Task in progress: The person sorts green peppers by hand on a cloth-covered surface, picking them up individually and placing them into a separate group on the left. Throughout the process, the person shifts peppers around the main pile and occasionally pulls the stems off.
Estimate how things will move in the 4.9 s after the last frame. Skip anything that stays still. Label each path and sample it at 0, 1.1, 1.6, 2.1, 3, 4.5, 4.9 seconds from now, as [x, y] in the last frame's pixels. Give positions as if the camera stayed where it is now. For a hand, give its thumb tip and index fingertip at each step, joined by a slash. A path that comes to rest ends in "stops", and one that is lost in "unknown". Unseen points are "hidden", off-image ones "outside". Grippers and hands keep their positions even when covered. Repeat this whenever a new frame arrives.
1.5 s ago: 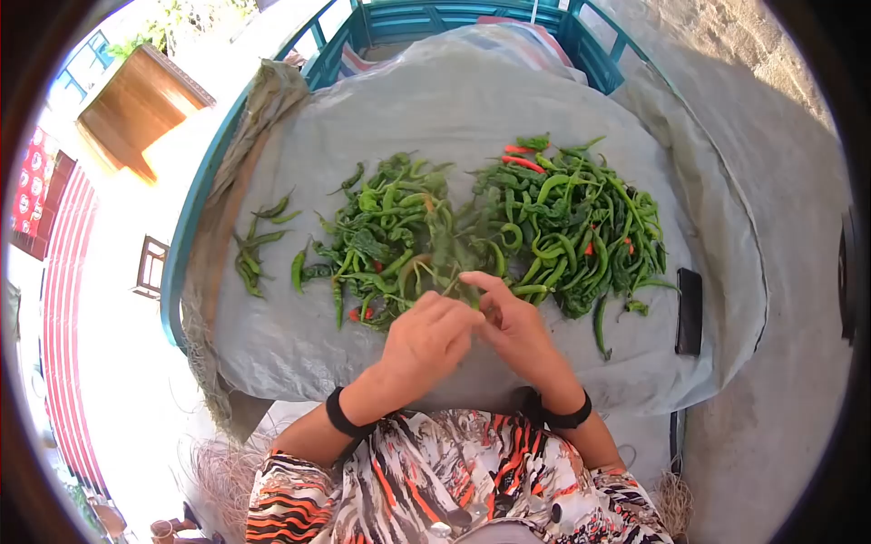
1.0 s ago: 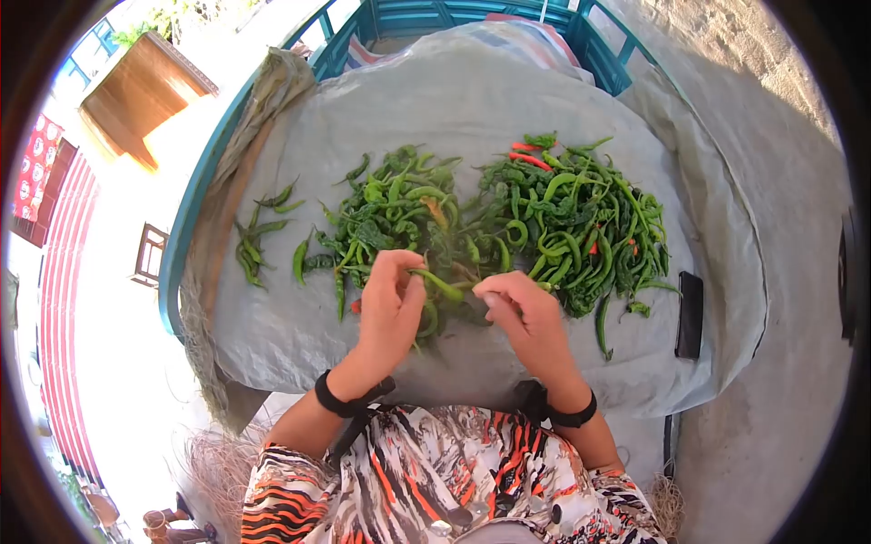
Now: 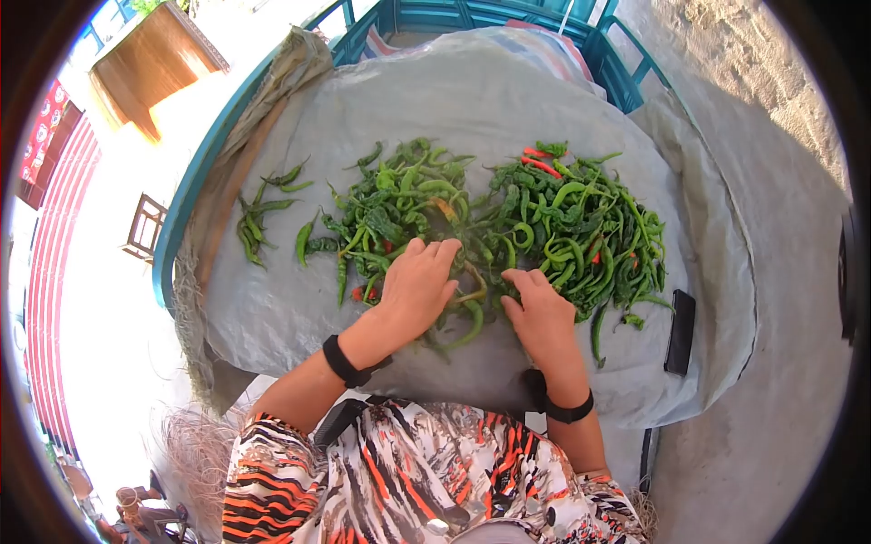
curved light green pepper: [474, 322] [474, 322] [471, 308] [472, 296] hidden hidden hidden
curved brownish pepper: [479, 283] [542, 216] [552, 234] stops
slim green pepper: hidden hidden hidden hidden hidden [475, 297] [527, 260]
left hand: [450, 282]/[457, 241] [454, 281]/[459, 249] [449, 303]/[444, 283] [459, 284]/[460, 263] [461, 264]/[466, 237] [454, 310]/[446, 298] [438, 306]/[445, 285]
right hand: [510, 297]/[510, 278] [558, 237]/[566, 216] [501, 263]/[493, 249] [472, 294]/[468, 261] [523, 274]/[515, 243] [497, 303]/[488, 289] [558, 250]/[555, 223]

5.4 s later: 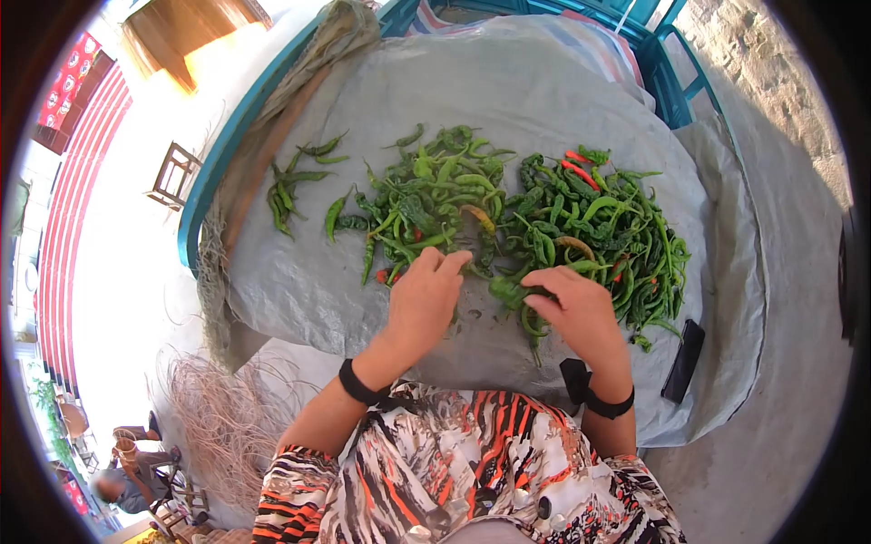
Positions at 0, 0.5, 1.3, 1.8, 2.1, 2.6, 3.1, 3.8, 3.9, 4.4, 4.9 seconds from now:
long green pepper: hidden hidden hidden [488, 202] [491, 202] [508, 235] [496, 268] [566, 224] [563, 213] hidden hidden
left hand: [460, 283]/[467, 256] [465, 294]/[486, 284] [493, 252]/[508, 232] [490, 297]/[488, 280] [470, 248]/[482, 220] [475, 229]/[499, 211] [485, 281]/[495, 248] [511, 293]/[531, 264] [513, 302]/[530, 267] [507, 349]/[529, 316] [502, 332]/[516, 307]
right hand: [533, 301]/[531, 282] [563, 283]/[563, 266] [538, 289]/[542, 259] [542, 270]/[538, 243] [567, 262]/[578, 225] [548, 274]/[557, 232] [527, 276]/[518, 258] [601, 232]/[600, 212] [600, 233]/[595, 208] [500, 223]/[486, 196] [506, 212]/[498, 201]

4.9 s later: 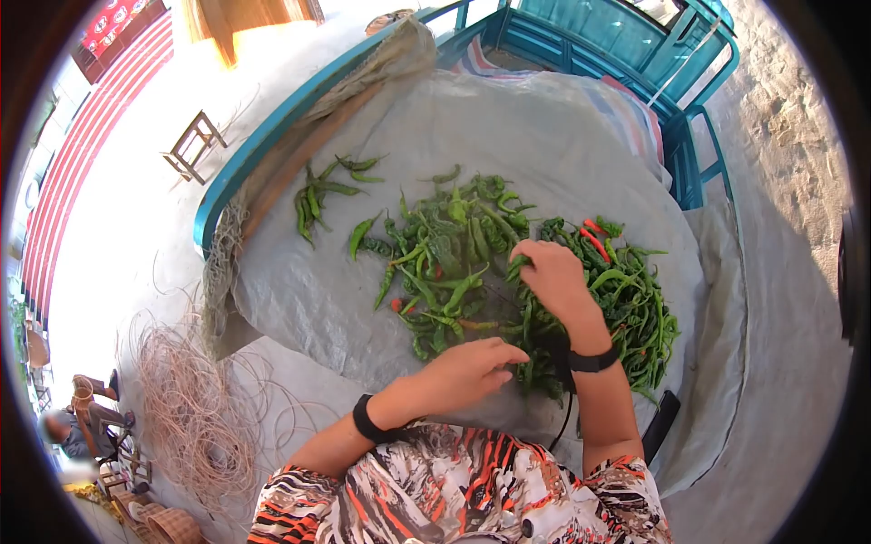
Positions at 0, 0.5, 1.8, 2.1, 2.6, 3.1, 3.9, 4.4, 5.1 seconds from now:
small dark green pepper: [517, 267] [557, 307] hidden hidden hidden hidden hidden hidden hidden
bright green pepper: hidden hidden hidden [516, 252] [518, 294] [513, 296] hidden hidden hidden
handful of green peppers: hidden hidden hidden hidden hidden [510, 208] [515, 230] [520, 257] [541, 232]
left hand: [504, 378]/[521, 358] [507, 320]/[525, 285] [510, 338]/[515, 317] [495, 302]/[489, 275] [492, 296]/[487, 290] [479, 343]/[492, 325] [467, 344]/[478, 328] [488, 292]/[466, 241] [463, 267]/[472, 267]
right hand: [526, 268]/[520, 256] [547, 317]/[531, 308] [523, 265]/[516, 259] [533, 258]/[531, 247] [550, 297]/[549, 281] [521, 225]/[524, 193] [517, 243]/[517, 221] [522, 271]/[518, 245] [545, 267]/[557, 244]

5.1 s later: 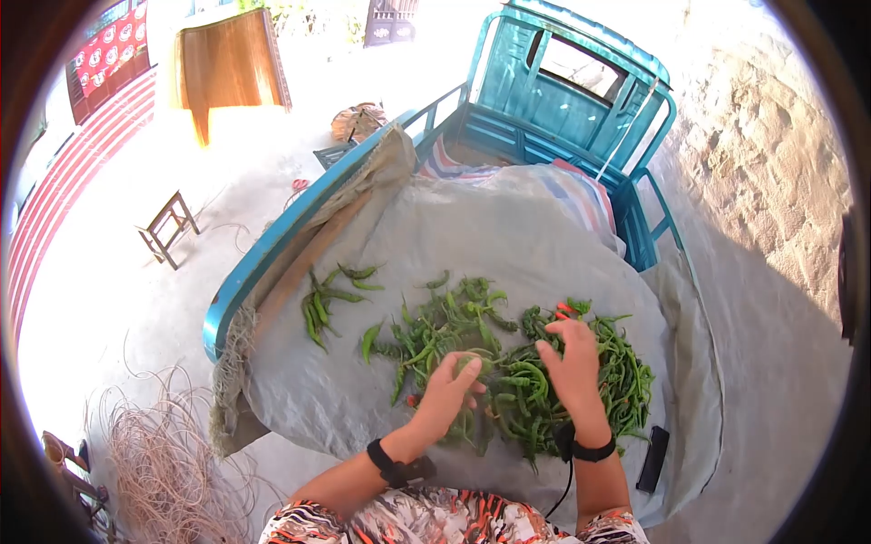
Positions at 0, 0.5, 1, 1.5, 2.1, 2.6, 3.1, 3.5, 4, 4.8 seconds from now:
handful of green peppers: [533, 324] [516, 353] hidden hidden hidden hidden hidden hidden hidden hidden
curled green pepper: hidden hidden hidden [484, 300] [519, 325] [526, 373] [572, 344] [586, 336] [520, 299] [520, 299]
short wrinkled green pepper: hidden hidden hidden hidden [502, 320] [466, 354] [481, 365] [485, 369] [480, 367] [496, 318]
left hand: [476, 361]/[478, 360] [464, 370]/[468, 364] [468, 383]/[478, 373] [464, 385]/[476, 375] [483, 365]/[481, 350] [462, 358]/[467, 350] [481, 371]/[485, 370] [489, 375]/[493, 374] [486, 374]/[494, 370] [500, 392]/[506, 379]
right hand: [540, 351]/[547, 331] [541, 343]/[534, 344] [513, 317]/[510, 293] [494, 314]/[480, 285] [509, 345]/[505, 308] [520, 387]/[524, 347] [566, 349]/[571, 334] [592, 334]/[596, 327] [543, 382]/[543, 361] [516, 380]/[515, 362]

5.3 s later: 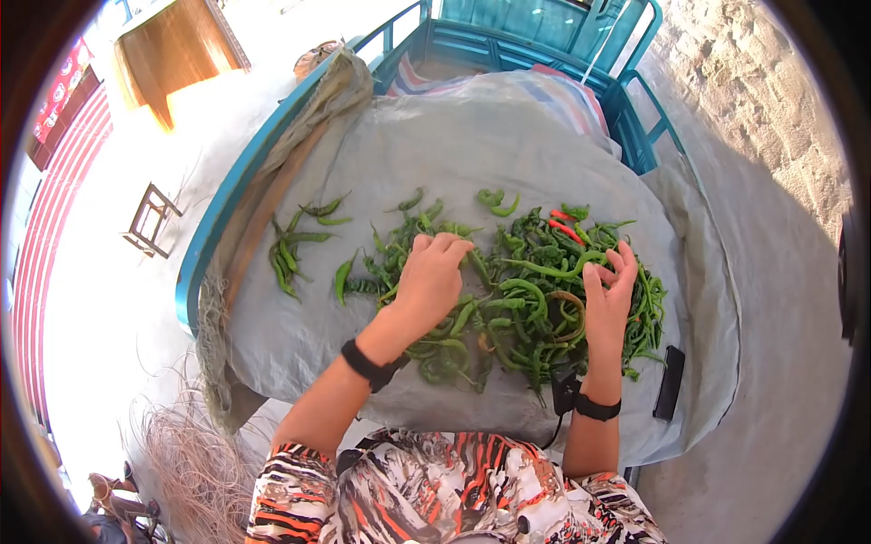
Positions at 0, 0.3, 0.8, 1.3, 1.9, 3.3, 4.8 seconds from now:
hooked green pepper: hidden hidden [482, 302] [478, 282] [553, 233] hidden hidden
left hand: [450, 272]/[469, 248] [452, 258]/[467, 252] [466, 296]/[490, 282] [468, 288]/[465, 272] [471, 272]/[487, 255] [468, 282]/[482, 263] [451, 266]/[462, 246]
right hand: [589, 267]/[613, 244] [545, 311]/[569, 274] [494, 318]/[498, 285] [531, 308]/[542, 274] [579, 270]/[584, 247] [578, 299]/[590, 270] [545, 272]/[556, 245]

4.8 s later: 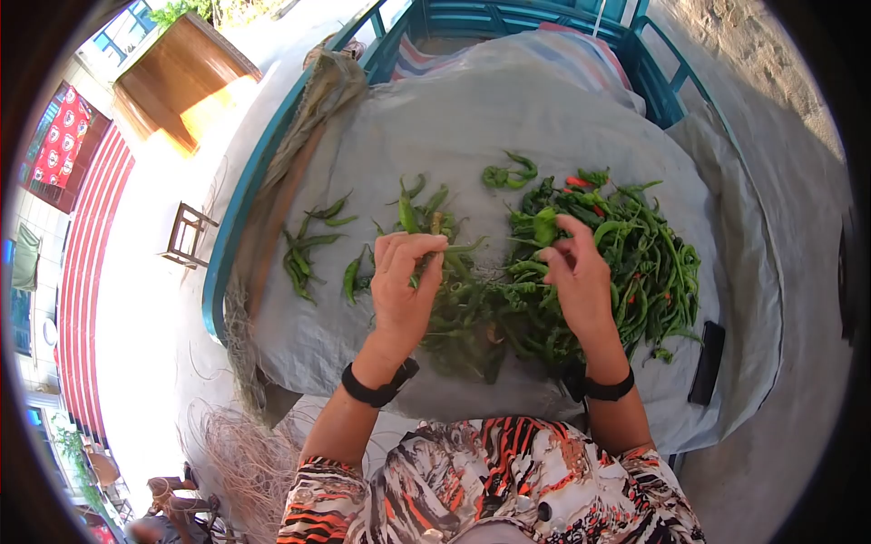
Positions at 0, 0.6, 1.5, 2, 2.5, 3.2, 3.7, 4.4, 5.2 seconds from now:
plump green pepper: [544, 224] [536, 189] hidden hidden hidden hidden hidden hidden hidden
slender green pepper: [407, 214] [481, 294] [525, 251] [549, 250] [549, 250] [549, 250] [549, 250] hidden hidden
pointed green pepper: hidden hidden [451, 293] [471, 338] [526, 299] [516, 269] [516, 269] hidden hidden
olive green pepper: hidden hidden hidden [472, 308] [472, 308] [493, 295] [494, 295] [540, 229] [540, 229]
left hand: [438, 261]/[441, 241] [451, 276]/[455, 264] [443, 301]/[428, 279] [473, 352]/[458, 345] [459, 341]/[452, 307] [423, 298]/[419, 286] [423, 277]/[421, 250] [457, 297]/[463, 273] [465, 315]/[468, 296]
right hand: [548, 254]/[559, 222] [532, 281]/[525, 275] [541, 289]/[544, 261] [482, 350]/[469, 326] [514, 335]/[516, 330] [507, 326]/[518, 308] [513, 328]/[523, 313] [486, 313]/[489, 282] [485, 311]/[483, 287]

